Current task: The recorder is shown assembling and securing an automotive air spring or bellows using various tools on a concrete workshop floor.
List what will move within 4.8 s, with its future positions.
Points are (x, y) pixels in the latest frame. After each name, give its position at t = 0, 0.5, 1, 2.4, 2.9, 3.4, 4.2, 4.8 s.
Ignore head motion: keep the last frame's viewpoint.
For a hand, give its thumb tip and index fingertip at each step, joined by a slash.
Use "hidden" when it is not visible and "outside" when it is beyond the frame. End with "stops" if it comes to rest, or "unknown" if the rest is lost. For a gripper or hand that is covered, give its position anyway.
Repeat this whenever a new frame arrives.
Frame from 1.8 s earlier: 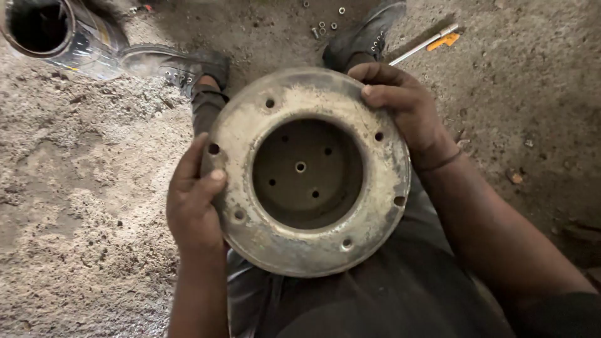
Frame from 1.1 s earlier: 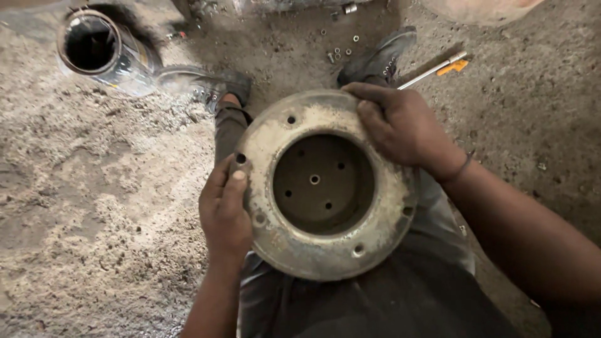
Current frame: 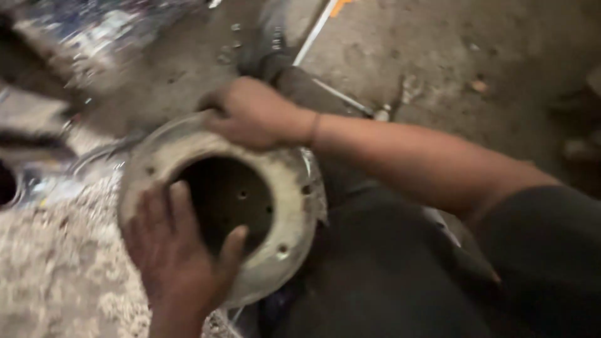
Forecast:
air spring with black rubber bellows and flanged metal piston: (224, 208) (228, 206) (223, 202) hidden hidden hidden (213, 176) (217, 184)
long steel rod with socket end: hidden (393, 137) (393, 137) (393, 137) (353, 104) (368, 50) (446, 19) (316, 93)
left hand: (242, 229)/(175, 186) (233, 229)/(184, 186) (226, 225)/(182, 184) unknown
right hand: (204, 122)/(203, 111) (285, 136)/(273, 133) (311, 171)/(294, 158) (360, 109)/(370, 115) (356, 128)/(357, 128) (364, 91)/(367, 96) (313, 90)/(318, 119) (272, 111)/(267, 126)

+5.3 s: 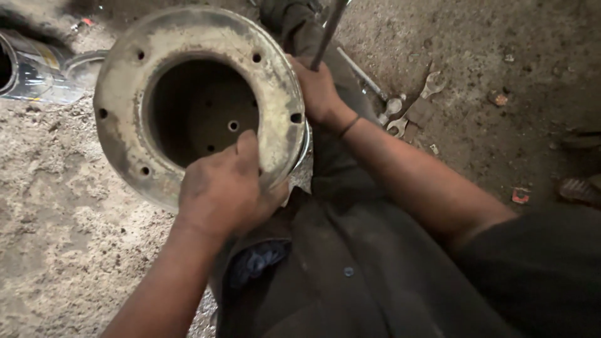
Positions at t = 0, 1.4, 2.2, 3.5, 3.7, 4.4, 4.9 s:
air spring with black rubber bellows and flanged metal piston: (204, 111) (193, 107) (186, 106) (196, 110) (191, 109) (192, 101) (183, 120)
long steel rod with socket end: (329, 33) (321, 0) (340, 5) (355, 29) (355, 24) (424, 59) (416, 73)
left hand: (283, 181)/(248, 143) (277, 180)/(241, 128) (274, 177)/(241, 114) (285, 165)/(248, 98) (286, 171)/(246, 100) (290, 174)/(250, 101) (152, 185)/(133, 173)
right hand: (287, 54)/(274, 65) (276, 74)/(269, 67) (302, 59)/(295, 57) (307, 71)/(310, 73) (308, 68)/(309, 65) (382, 53)/(381, 71) (413, 121)/(417, 121)

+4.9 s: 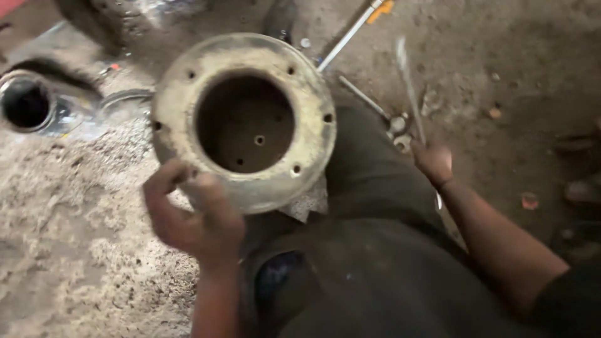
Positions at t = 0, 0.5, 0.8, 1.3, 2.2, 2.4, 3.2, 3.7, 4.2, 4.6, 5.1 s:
air spring with black rubber bellows and flanged metal piston: (244, 124) (282, 132) (278, 135) (270, 140) (238, 146) (234, 148) (267, 120) (257, 135) (261, 129) (264, 132) (276, 149)
left hand: (217, 175)/(198, 168) (196, 168)/(196, 166) (212, 162)/(213, 153) (235, 190)/(214, 153) (203, 131)/(211, 132) (201, 138)/(207, 137) (215, 136)/(157, 112) (206, 140)/(161, 134) (211, 138)/(174, 139) (211, 135)/(173, 137) (237, 161)/(203, 163)
right hand: (414, 145)/(417, 145) (410, 110)/(414, 113) (258, 89)/(241, 30) (255, 85)/(234, 43) (150, 136)/(143, 114) (131, 122)/(122, 100) (281, 77)/(304, 50) (269, 87)/(300, 53) (286, 93)/(306, 51) (288, 92)/(305, 44) (313, 116)/(294, 55)

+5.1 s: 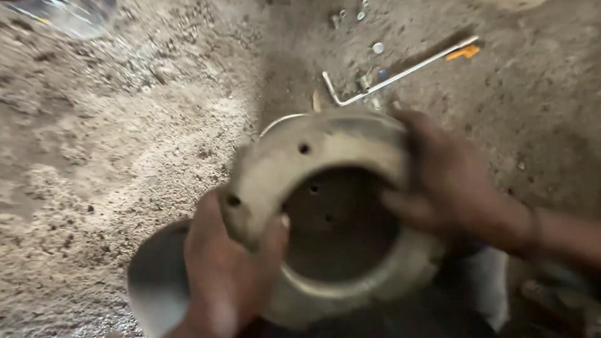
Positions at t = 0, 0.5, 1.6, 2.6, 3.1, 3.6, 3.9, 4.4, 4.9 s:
air spring with black rubber bellows and flanged metal piston: (329, 211) (305, 138) (317, 79) (362, 101) (366, 100) (369, 100) (369, 94) (359, 103) (362, 89)
long steel rod with socket end: hidden hidden (408, 151) (408, 151) (421, 172) (414, 200) (506, 241) (451, 294) (443, 307)
left hand: (281, 216)/(235, 192) (278, 166)/(231, 123) (360, 97)/(312, 85) (322, 150)/(301, 111) unknown
right hand: (386, 191)/(400, 108) (384, 168)/(403, 94) (369, 186)/(384, 117) (400, 136)/(401, 105) (410, 184)/(417, 183) (421, 187)/(424, 188) (491, 249)/(466, 241) (451, 314)/outside (376, 232)/(372, 242)

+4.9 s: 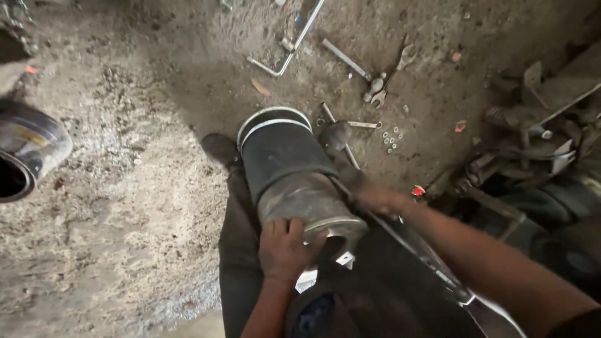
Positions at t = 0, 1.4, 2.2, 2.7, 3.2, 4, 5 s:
air spring with black rubber bellows and flanged metal piston: (296, 186) (289, 177) (287, 177) (284, 177) (284, 180) (285, 183) (292, 184)
long steel rod with socket end: (408, 244) (401, 230) (406, 232) (409, 229) (410, 226) (422, 207) (423, 183)
left hand: (325, 233)/(299, 229) (327, 228)/(300, 224) (328, 227)/(302, 225) (328, 227)/(303, 231) (329, 229)/(305, 222) (327, 223)/(313, 225) (313, 234)/(290, 224)
right hand: (358, 209)/(359, 213) (323, 181)/(329, 185) (310, 178)/(310, 186) (308, 180)/(309, 165) (309, 180)/(317, 167) (321, 180)/(344, 185) (318, 179)/(351, 172)

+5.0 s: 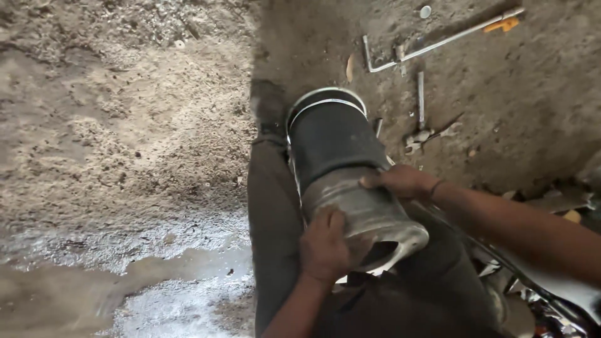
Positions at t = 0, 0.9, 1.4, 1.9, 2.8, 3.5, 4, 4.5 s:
air spring with black rubber bellows and flanged metal piston: (346, 176) (349, 174) (362, 178) (368, 180) (347, 199) (348, 185) (347, 178) (331, 184)
long steel rod with socket end: (470, 239) (472, 255) (458, 255) (431, 243) (407, 203) (396, 115) (414, 111) (392, 84)
left hand: (372, 237)/(343, 215) (369, 246)/(348, 224) (369, 245)/(349, 225) (374, 249)/(353, 229) (363, 249)/(340, 233) (320, 227)/(327, 213) (322, 223)/(332, 220) (317, 224)/(316, 215)
right hand: (364, 184)/(385, 194) (373, 187)/(386, 201) (449, 260)/(448, 245) (474, 336)/(475, 330) (388, 254)/(406, 196) (412, 223)/(421, 189) (414, 217)/(430, 190) (400, 181)/(405, 164)

